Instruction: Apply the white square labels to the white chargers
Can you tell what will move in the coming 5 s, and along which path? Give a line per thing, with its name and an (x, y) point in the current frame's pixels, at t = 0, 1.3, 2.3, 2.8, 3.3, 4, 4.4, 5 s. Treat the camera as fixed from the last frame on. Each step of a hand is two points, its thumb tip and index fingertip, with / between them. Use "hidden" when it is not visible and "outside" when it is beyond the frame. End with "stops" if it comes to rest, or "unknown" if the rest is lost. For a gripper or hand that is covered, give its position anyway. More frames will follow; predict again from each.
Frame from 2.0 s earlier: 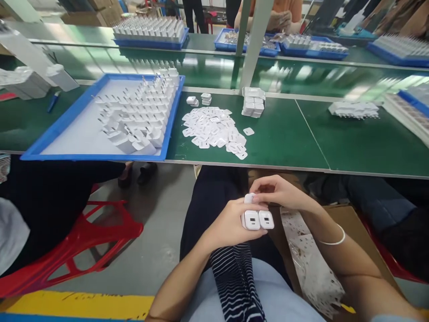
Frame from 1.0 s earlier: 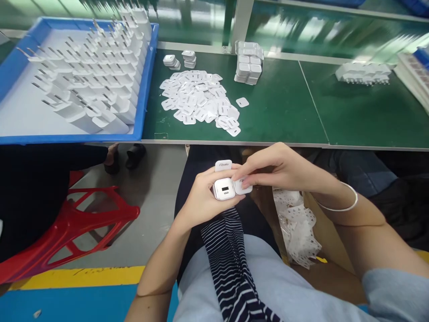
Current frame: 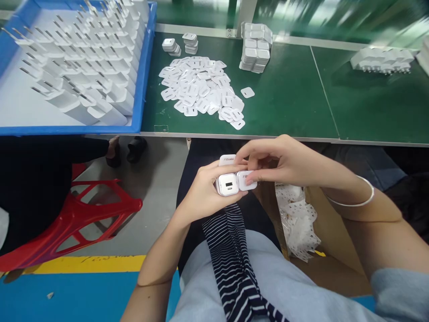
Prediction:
pair of white chargers: (237, 182) (237, 188) (237, 189) (230, 184) (226, 179) (230, 182) stops
white square label: (247, 180) (246, 184) (248, 187) (239, 181) (236, 177) hidden hidden hidden
white square label: (228, 160) (234, 166) (229, 165) (239, 151) (243, 145) (224, 183) stops
left hand: (248, 192)/(250, 171) (244, 190)/(255, 175) (247, 195)/(253, 180) (241, 192)/(245, 173) (241, 192)/(240, 168) (245, 190)/(243, 174) (244, 189)/(238, 181) (244, 188)/(240, 182)
right hand: (245, 183)/(235, 170) (242, 183)/(249, 162) (230, 167)/(237, 165) (238, 151)/(239, 153) (239, 149)/(238, 147) (223, 183)/(227, 184) (222, 182)/(223, 183) (222, 182)/(226, 171)

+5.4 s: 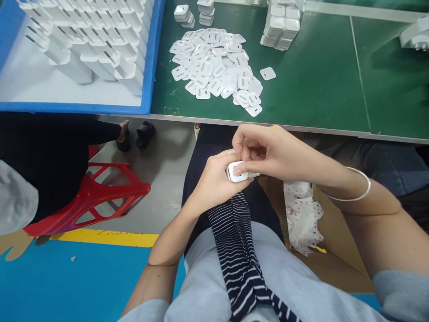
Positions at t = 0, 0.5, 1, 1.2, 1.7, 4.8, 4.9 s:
pair of white chargers: (243, 172) (248, 178) (250, 178) (246, 171) (234, 157) hidden hidden
pair of white chargers: outside outside outside hidden hidden (375, 35) (369, 39)
white square label: hidden (259, 176) (262, 179) (256, 167) (239, 148) hidden hidden
white square label: (237, 171) (240, 177) (239, 177) (236, 172) (229, 164) hidden hidden
white square label: hidden (238, 156) (235, 154) (233, 150) (228, 132) (151, 49) (195, 68)
left hand: (254, 178)/(249, 175) (260, 186)/(260, 174) (266, 194)/(267, 169) (261, 185)/(261, 164) (238, 160)/(241, 135) (214, 127)/(184, 64) (226, 127)/(209, 74)
right hand: (236, 170)/(243, 159) (239, 167)/(248, 155) (251, 170)/(256, 160) (255, 173)/(254, 161) (228, 177)/(237, 140) (386, 19)/(410, 10) (368, 36)/(410, 10)

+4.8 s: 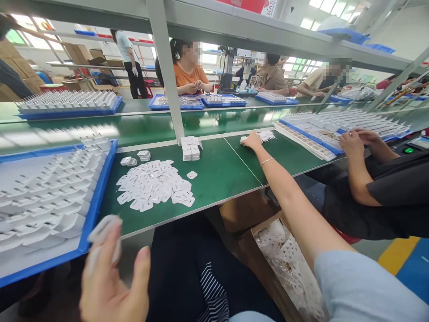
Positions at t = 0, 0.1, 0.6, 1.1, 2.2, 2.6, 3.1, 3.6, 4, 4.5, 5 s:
pair of white chargers: (245, 140) (243, 143) (208, 232) (185, 255) (193, 280) (194, 276) (196, 275) (198, 276) (198, 277) (203, 291) (192, 276)
white square label: (104, 227) (137, 218) (199, 207) (191, 226) (199, 273) (200, 272) (201, 269) (202, 269) (204, 268) (215, 281) hidden
left hand: (160, 246)/(127, 225) (170, 240)/(147, 218) (226, 234)/(207, 207) (208, 257)/(198, 230) (210, 287)/(208, 257) (212, 285)/(210, 259) (212, 282)/(210, 256) (213, 280)/(211, 254) (212, 278)/(210, 254) (218, 296)/(219, 270) (212, 287)/(205, 266)
right hand: (242, 139)/(248, 134) (239, 146)/(247, 136) (203, 249)/(225, 228) (217, 260)/(213, 239) (203, 275)/(194, 273) (203, 277)/(194, 275) (202, 276)/(193, 270) (201, 277)/(198, 255) (203, 276)/(203, 242) (194, 270)/(194, 261) (193, 265)/(188, 264)

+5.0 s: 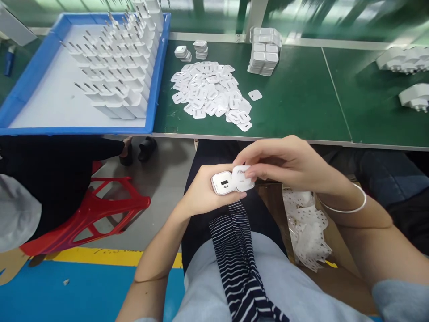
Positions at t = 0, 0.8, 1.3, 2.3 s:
pair of white chargers: (232, 182) (236, 187) (239, 187) (237, 192)
white square label: (243, 177) (231, 187) (235, 188) (228, 192)
left hand: (248, 198)/(245, 181) (251, 199)/(242, 192) (251, 198)/(248, 188) (252, 211)/(248, 193)
right hand: (244, 173)/(237, 171) (232, 186)/(233, 186) (234, 185)/(234, 184) (232, 199)/(225, 174)

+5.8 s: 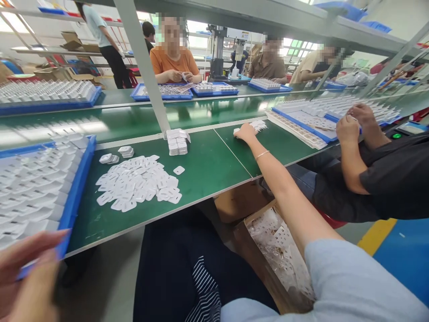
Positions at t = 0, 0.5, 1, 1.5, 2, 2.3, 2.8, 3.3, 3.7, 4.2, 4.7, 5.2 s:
pair of white chargers: (239, 132) (194, 213) (132, 266) (140, 279) (154, 270) (161, 257) (169, 219) (175, 210) (175, 210) (181, 204) (182, 208) (169, 215)
small stack of white labels: hidden hidden hidden hidden (171, 195) (170, 191) (175, 180) (174, 185) (175, 188) (178, 186) (181, 191) (164, 196)
right hand: (236, 136)/(244, 127) (191, 232)/(196, 205) (176, 201)/(171, 194) (175, 197)/(177, 185) (170, 202)/(173, 195) (171, 193)/(178, 192) (176, 192)/(174, 191) (181, 190)/(173, 191) (177, 189)/(175, 185) (187, 182)/(176, 183) (184, 192)/(184, 191) (173, 194)/(169, 198)

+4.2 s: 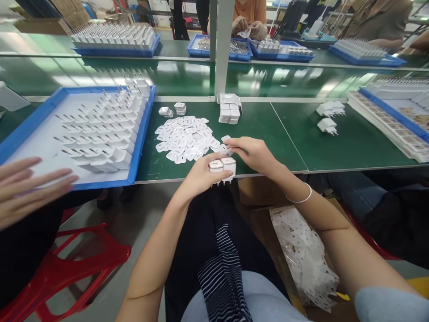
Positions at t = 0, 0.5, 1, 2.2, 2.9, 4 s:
pair of white chargers: (223, 168) (224, 172) (215, 174) (195, 179) (197, 153) (204, 173)
white square label: hidden hidden hidden (223, 159) (211, 160) (213, 165)
small stack of white labels: (225, 150) (227, 156) (213, 155) (183, 165) (182, 138) (195, 158)
left hand: (234, 173)/(231, 158) (235, 177)/(234, 166) (230, 178)/(226, 163) (203, 179)/(197, 165) (204, 157)/(194, 139) (209, 170)/(207, 155)
right hand: (233, 148)/(222, 147) (228, 158)/(227, 157) (221, 156)/(216, 158) (224, 162)/(228, 154) (212, 160)/(214, 162) (214, 167)/(213, 157)

